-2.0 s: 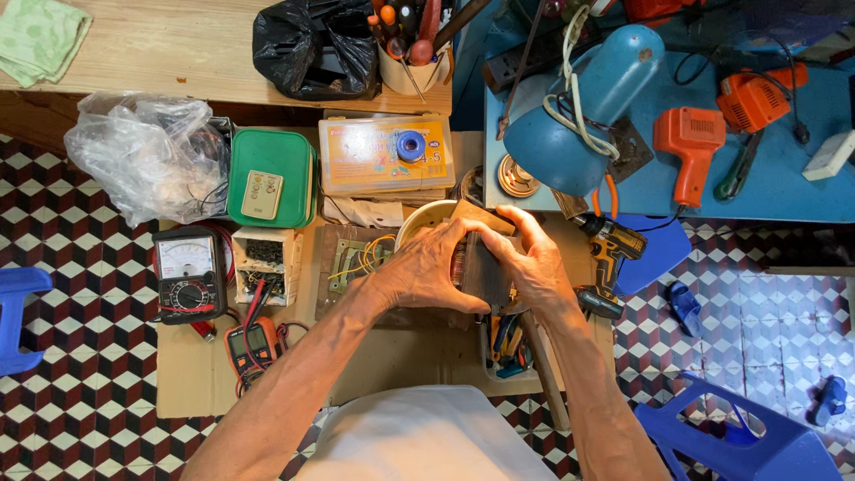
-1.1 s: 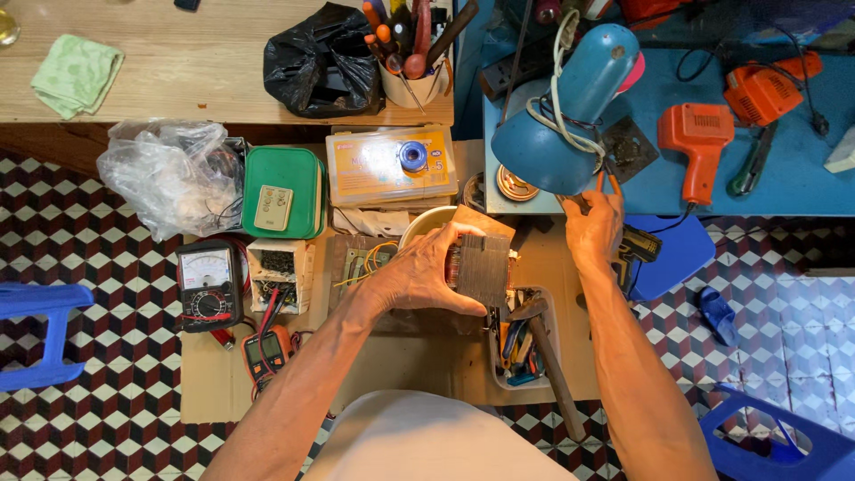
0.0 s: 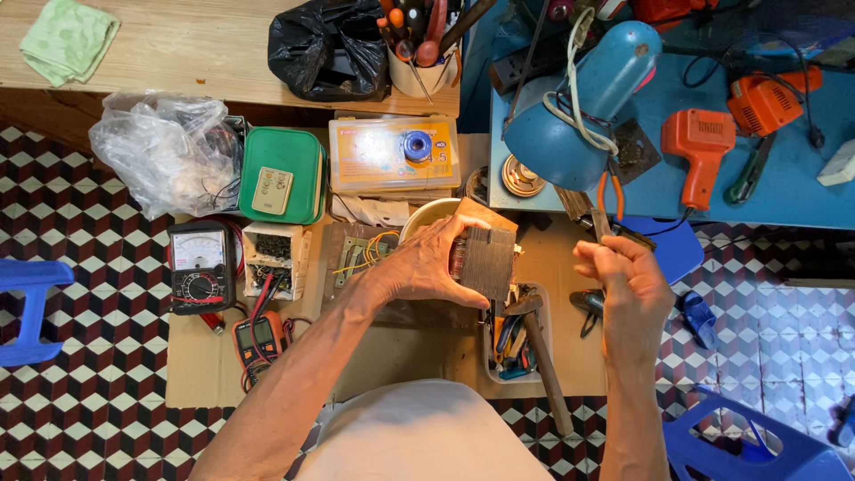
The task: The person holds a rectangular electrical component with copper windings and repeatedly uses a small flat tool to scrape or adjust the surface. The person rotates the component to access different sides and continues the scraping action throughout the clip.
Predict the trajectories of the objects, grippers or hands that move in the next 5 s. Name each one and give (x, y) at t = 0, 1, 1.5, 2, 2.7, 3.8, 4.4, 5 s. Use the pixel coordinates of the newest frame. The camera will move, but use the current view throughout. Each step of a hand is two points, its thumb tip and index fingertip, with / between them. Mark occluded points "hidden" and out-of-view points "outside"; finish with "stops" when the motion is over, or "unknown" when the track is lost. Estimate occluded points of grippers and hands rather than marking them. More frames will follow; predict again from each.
transformer with copper windings: (484, 262) (480, 264) (479, 263) (476, 261) (475, 257) (478, 260) (475, 255) (467, 252)
wooden support block: (486, 218) (486, 218) (486, 218) (486, 218) (486, 218) (486, 218) (486, 218) (464, 211)
thin flat metal lamination strip: (601, 227) (514, 243) (511, 239) (505, 238) (501, 229) (507, 231) (509, 227) (549, 267)
left hand: (482, 309)/(482, 229) (479, 311)/(483, 228) (480, 310)/(484, 227) (481, 310)/(484, 226) (483, 307)/(486, 218) (470, 302)/(490, 220) (425, 281)/(414, 286) (481, 291)/(405, 250)
right hand: (601, 254)/(604, 239) (523, 244)/(532, 235) (517, 240)/(525, 230) (507, 238)/(512, 229) (508, 225)/(514, 218) (502, 233)/(512, 223) (519, 233)/(523, 219) (588, 258)/(576, 256)

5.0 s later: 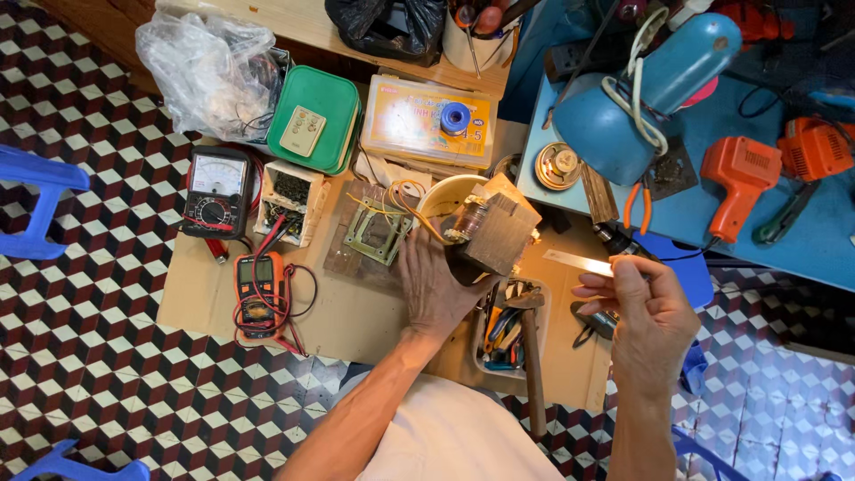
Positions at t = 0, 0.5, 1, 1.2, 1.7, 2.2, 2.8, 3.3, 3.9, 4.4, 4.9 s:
wooden support block: (500, 194) (525, 202) (533, 199) (530, 200) (506, 183) (523, 177) stops
thin flat metal lamination strip: (583, 263) (606, 284) (605, 287) (601, 281) (564, 233) (555, 210) (544, 218) (537, 210) stops
left hand: (500, 278)/(432, 221) (487, 272)/(441, 231) (480, 268)/(443, 227) (484, 279)/(439, 221) (438, 282)/(417, 228) (498, 236)/(514, 180) (501, 240)/(508, 211) (506, 231)/(517, 210) (507, 231)/(526, 208) (503, 242)/(516, 190) (502, 223)/(517, 201)
right hand: (627, 261)/(613, 258) (642, 280)/(624, 278) (645, 284)/(626, 281) (641, 280)/(622, 277) (590, 256)/(590, 248) (550, 216)/(564, 206) (536, 223)/(552, 212) (527, 213)/(542, 206) (529, 215)/(539, 199) (531, 226)/(553, 209) (537, 219)/(554, 209)

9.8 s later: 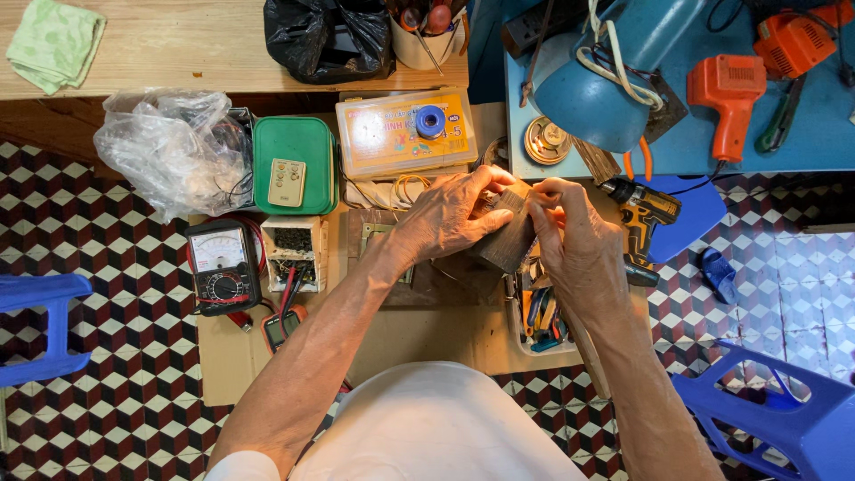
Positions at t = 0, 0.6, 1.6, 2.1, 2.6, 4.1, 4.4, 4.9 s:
left hand: (508, 216)/(509, 181) (509, 216)/(510, 186) (508, 215)/(509, 185) (507, 217)/(511, 184) (510, 221)/(521, 192) (509, 218)/(515, 197) (516, 220)/(520, 197) (511, 218)/(512, 190)
right hand: (530, 206)/(544, 191) (532, 208)/(547, 190) (526, 205)/(542, 192) (527, 203)/(543, 176) (534, 197)/(530, 168) (579, 176)/(565, 172) (534, 196)/(544, 195) (552, 197)/(549, 199)

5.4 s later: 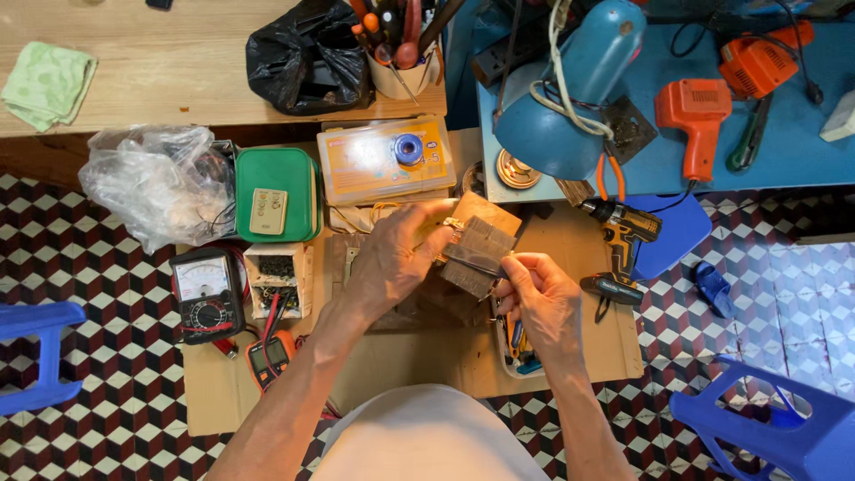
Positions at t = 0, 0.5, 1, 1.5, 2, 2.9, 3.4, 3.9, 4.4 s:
thin flat metal lamination strip: (474, 265) (471, 259) (494, 226) (549, 230) (526, 236) (512, 228) stops
left hand: (450, 237)/(444, 205) (452, 273)/(451, 238) (445, 246)/(449, 234) (485, 235)/(488, 200) stops
right hand: (511, 262)/(505, 262) (499, 281)/(507, 259) (541, 249)/(545, 230) (531, 239)/(543, 218) (513, 239)/(527, 226) (501, 235)/(517, 220) stops

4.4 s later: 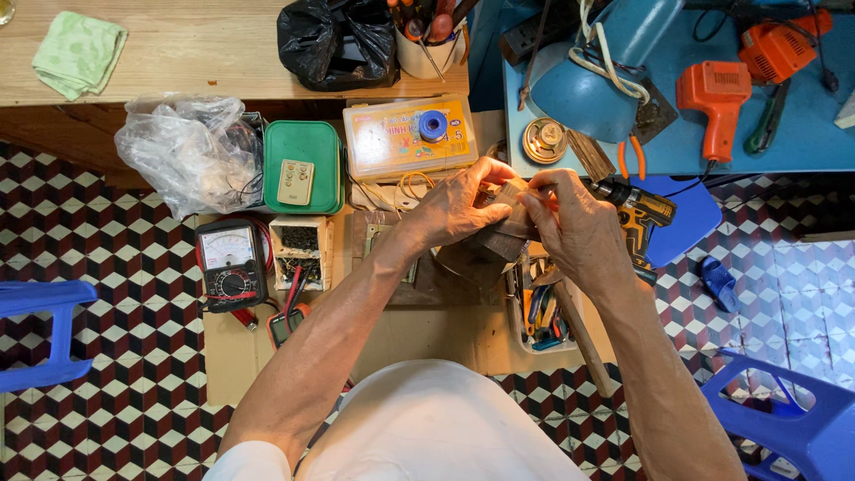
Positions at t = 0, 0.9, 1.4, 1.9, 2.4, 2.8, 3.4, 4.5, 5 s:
thin flat metal lamination strip: (510, 230) (510, 230) (510, 230) (510, 230) (510, 230) (510, 230) (510, 230) (510, 230) (532, 237)
left hand: (508, 209)/(509, 176) (509, 209)/(510, 175) (505, 213)/(515, 181) (505, 222)/(522, 198) (507, 222)/(519, 198) (508, 221)/(515, 199) (507, 220)/(510, 197) (509, 213)/(503, 184) (514, 241)/(513, 211)
right hand: (524, 199)/(541, 182) (519, 199)/(535, 184) (555, 170)/(541, 160) (536, 187)/(524, 176) (536, 190)/(525, 176) (534, 196)/(520, 187) (529, 197)/(522, 180) (575, 192)/(557, 198) (564, 229)/(564, 238)

